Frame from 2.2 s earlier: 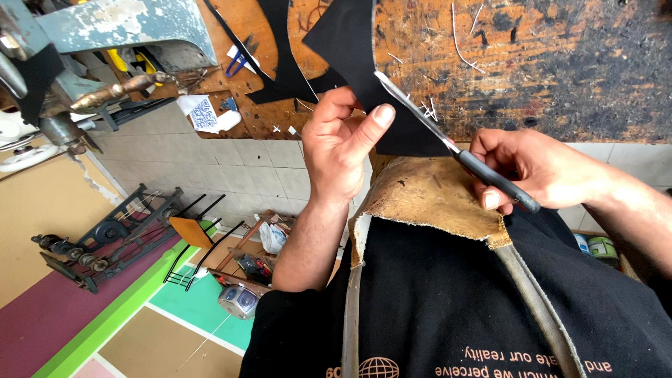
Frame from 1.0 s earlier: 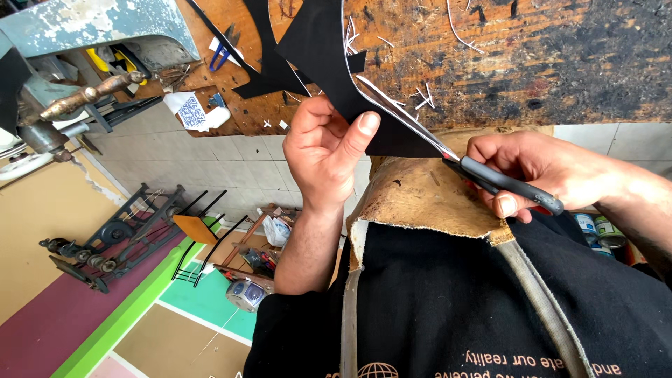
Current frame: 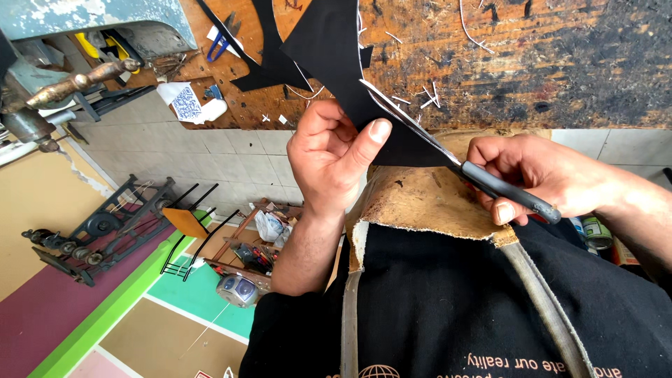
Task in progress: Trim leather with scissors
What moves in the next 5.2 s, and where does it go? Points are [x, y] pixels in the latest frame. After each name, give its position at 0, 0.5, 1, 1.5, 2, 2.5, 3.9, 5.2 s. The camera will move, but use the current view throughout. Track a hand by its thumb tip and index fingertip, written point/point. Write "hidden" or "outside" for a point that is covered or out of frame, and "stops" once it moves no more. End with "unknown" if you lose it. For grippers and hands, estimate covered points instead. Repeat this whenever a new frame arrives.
curved black leather piece: [352, 89] [359, 88] [363, 95] [362, 101] [367, 100] [354, 104] [359, 102] [365, 104]
left hand: [381, 128]/[355, 122] [386, 131]/[369, 128] [389, 133]/[371, 138] [386, 135]/[368, 144] [377, 120]/[359, 129] [379, 129]/[361, 130] [383, 127]/[368, 136] [390, 128]/[379, 143]
right hand: [494, 219]/[489, 195] [490, 218]/[486, 189] [487, 220]/[485, 192] [482, 223]/[479, 196] [484, 219]/[474, 198] [475, 219]/[486, 188] [480, 216]/[488, 191] [480, 209]/[485, 189]

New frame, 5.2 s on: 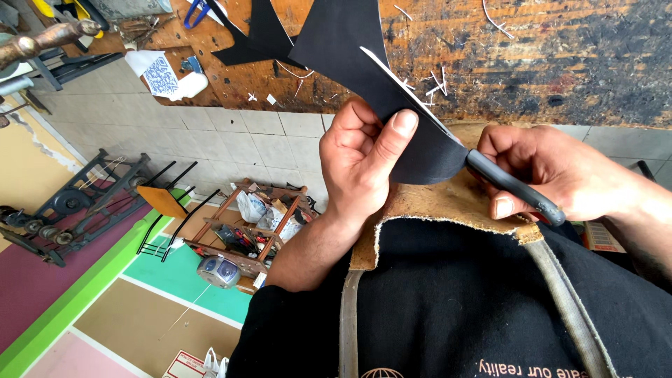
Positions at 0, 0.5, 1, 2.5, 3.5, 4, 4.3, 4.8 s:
scissors with black and red handles: [460, 145] [459, 144] [458, 142] [455, 146] [472, 171] [488, 173] [489, 175] [494, 179]
curved black leather piece: [378, 89] [386, 84] [383, 85] [385, 90] [363, 88] [389, 95] stops
left hand: [407, 120]/[390, 136] [393, 108]/[375, 128] [396, 110]/[380, 133] [399, 118]/[381, 142] [365, 100]/[346, 86] [401, 113]/[382, 94] [400, 115]/[385, 113] [404, 117]/[390, 108]
right hand: [494, 211]/[496, 188] [487, 209]/[483, 188] [496, 209]/[490, 190] [482, 215]/[479, 190] [508, 223]/[485, 200] [484, 205]/[489, 177] [484, 208]/[485, 177] [487, 209]/[490, 178]

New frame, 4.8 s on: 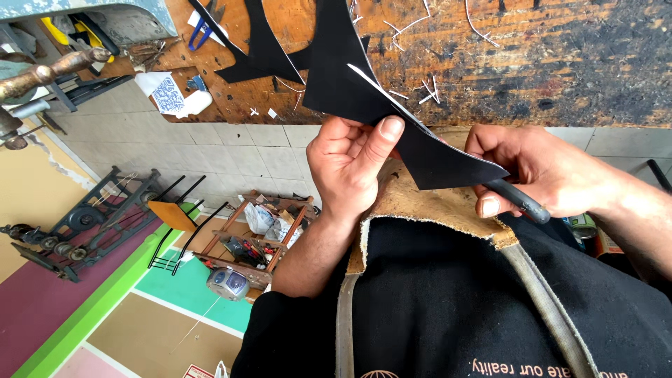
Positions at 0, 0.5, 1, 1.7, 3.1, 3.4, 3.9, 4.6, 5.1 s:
scissors with black and red handles: [486, 183] [487, 181] [486, 183] [486, 185] [486, 188] [484, 187] [484, 189] [494, 200] [490, 201]
curved black leather piece: [383, 108] [385, 109] [397, 126] [398, 131] [405, 139] [404, 138] [399, 136] [404, 145] [402, 145]
left hand: [394, 127]/[380, 119] [395, 126]/[383, 122] [381, 117]/[369, 97] [385, 126]/[379, 130] [390, 131]/[390, 135] [390, 130]/[390, 136] [372, 123]/[363, 110] [379, 130]/[373, 126] [378, 132]/[362, 110]
right hand: [479, 213]/[483, 182] [476, 210]/[488, 183] [478, 213]/[482, 190] [472, 216]/[478, 186] [473, 220]/[479, 189] [473, 216]/[475, 187] [472, 216]/[468, 187] [468, 222]/[478, 190] [462, 220]/[470, 193]

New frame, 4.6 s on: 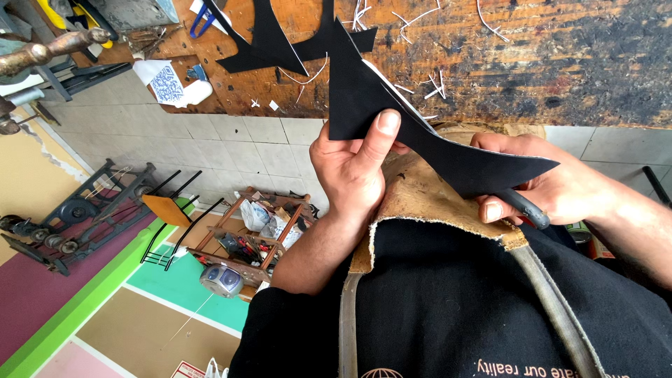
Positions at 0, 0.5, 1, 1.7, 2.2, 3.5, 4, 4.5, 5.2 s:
scissors with black and red handles: [504, 194] [500, 195] [504, 196] [511, 197] [466, 165] [448, 158] [447, 159] [445, 158] [472, 80]
curved black leather piece: [415, 134] [413, 134] [417, 138] [418, 132] [414, 142] [401, 143] [408, 153] [406, 156] [384, 125]
left hand: [390, 118]/[383, 115] [388, 120]/[372, 98] [394, 123]/[386, 119] [382, 107]/[377, 110] [383, 116]/[376, 116] [369, 115]/[365, 109] [382, 118]/[379, 120] [383, 120]/[376, 126] [338, 106]/[335, 97]
right hand: [476, 216]/[487, 185] [470, 214]/[479, 188] [472, 214]/[485, 183] [483, 214]/[491, 186] [477, 221]/[484, 189] [468, 218]/[473, 189] [471, 221]/[474, 193] [471, 223]/[470, 194] [468, 154]/[492, 131]

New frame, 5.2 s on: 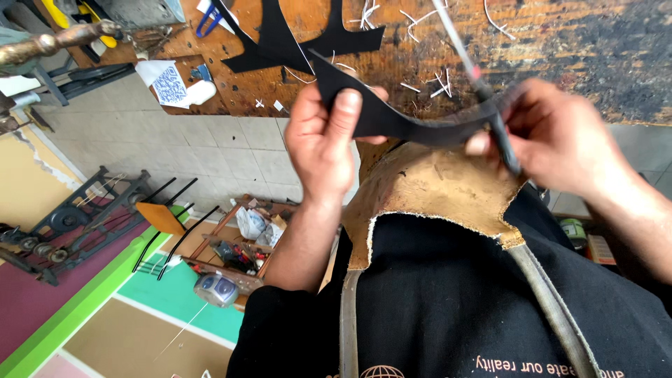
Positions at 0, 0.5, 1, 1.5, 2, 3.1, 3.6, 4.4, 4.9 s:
scissors with black and red handles: [478, 79] [539, 9] [435, 59] stops
curved black leather piece: [394, 121] [268, 119] [222, 130] [219, 135] [199, 147] [160, 158] [175, 159] [138, 153] [157, 226]
curved black leather piece: [273, 16] [273, 16] [273, 16] [273, 16] [273, 16] [215, 102] [167, 138] [135, 138] [148, 216]
black leather piece with thin straps: [312, 47] [312, 47] [312, 47] [312, 47] [312, 47] [312, 47] [280, 51] [164, 161] [179, 216]
left hand: [351, 98]/[348, 90] [239, 104]/[240, 86] [221, 122]/[216, 110] [139, 112]/[152, 82] [172, 138]/[167, 134] [155, 164]/[165, 152] [166, 160]/[169, 142] [163, 178]/[160, 167] [167, 231]/[161, 224]
right hand: [475, 152]/[499, 129] [557, 64]/[602, 59] [272, 174]/[270, 121] [243, 138]/[257, 140] [231, 170]/[238, 163] [212, 122]/[219, 115] [261, 90]/[243, 49] [139, 226]/[126, 216] unknown

